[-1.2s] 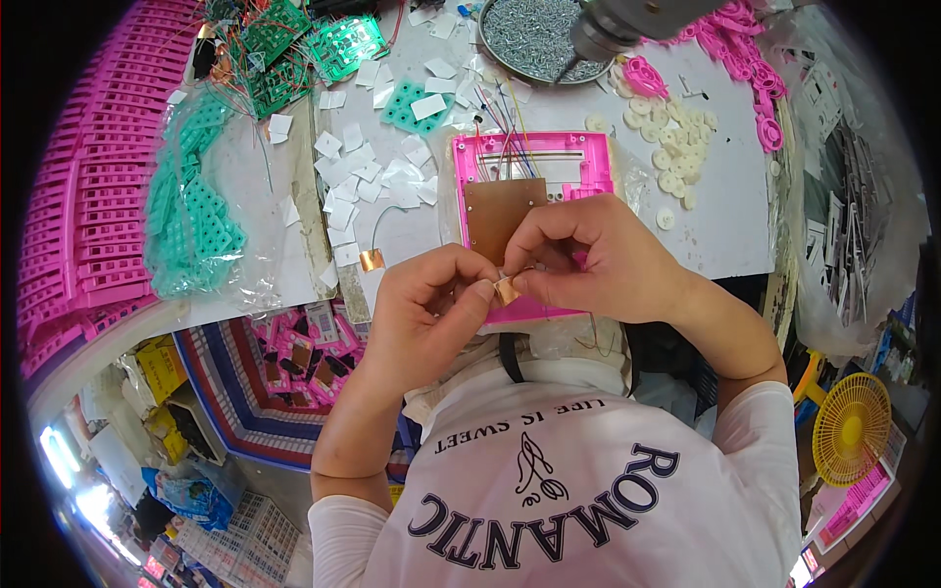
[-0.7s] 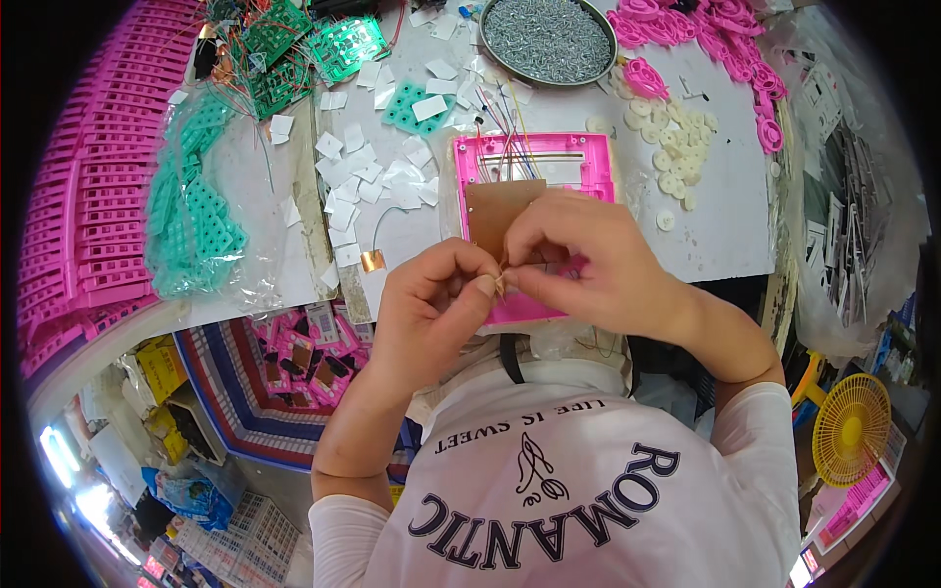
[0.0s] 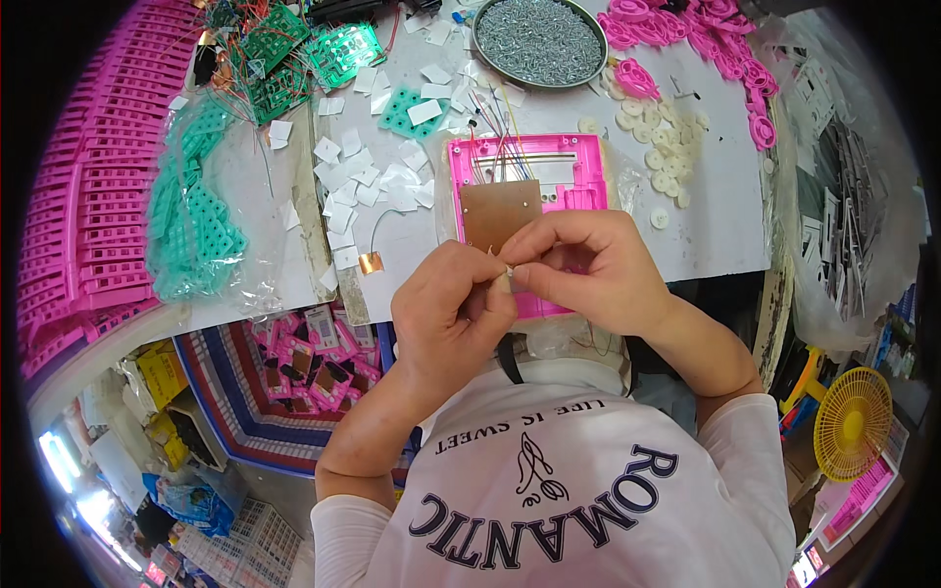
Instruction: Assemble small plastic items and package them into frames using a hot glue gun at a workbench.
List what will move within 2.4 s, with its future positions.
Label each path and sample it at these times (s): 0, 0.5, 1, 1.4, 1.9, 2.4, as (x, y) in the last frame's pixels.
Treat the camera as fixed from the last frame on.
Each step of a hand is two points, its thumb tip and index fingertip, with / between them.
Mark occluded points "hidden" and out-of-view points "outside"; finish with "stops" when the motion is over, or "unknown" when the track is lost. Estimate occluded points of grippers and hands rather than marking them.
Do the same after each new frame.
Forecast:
left hand: (498, 279)/(498, 274) (489, 260)/(506, 252) (497, 277)/(505, 267) (488, 285)/(492, 278) (488, 284)/(500, 270) (484, 275)/(498, 238)
right hand: (521, 276)/(510, 263) (517, 299)/(513, 277) (524, 303)/(522, 294) (522, 305)/(518, 295) (536, 321)/(515, 294) (542, 328)/(515, 297)

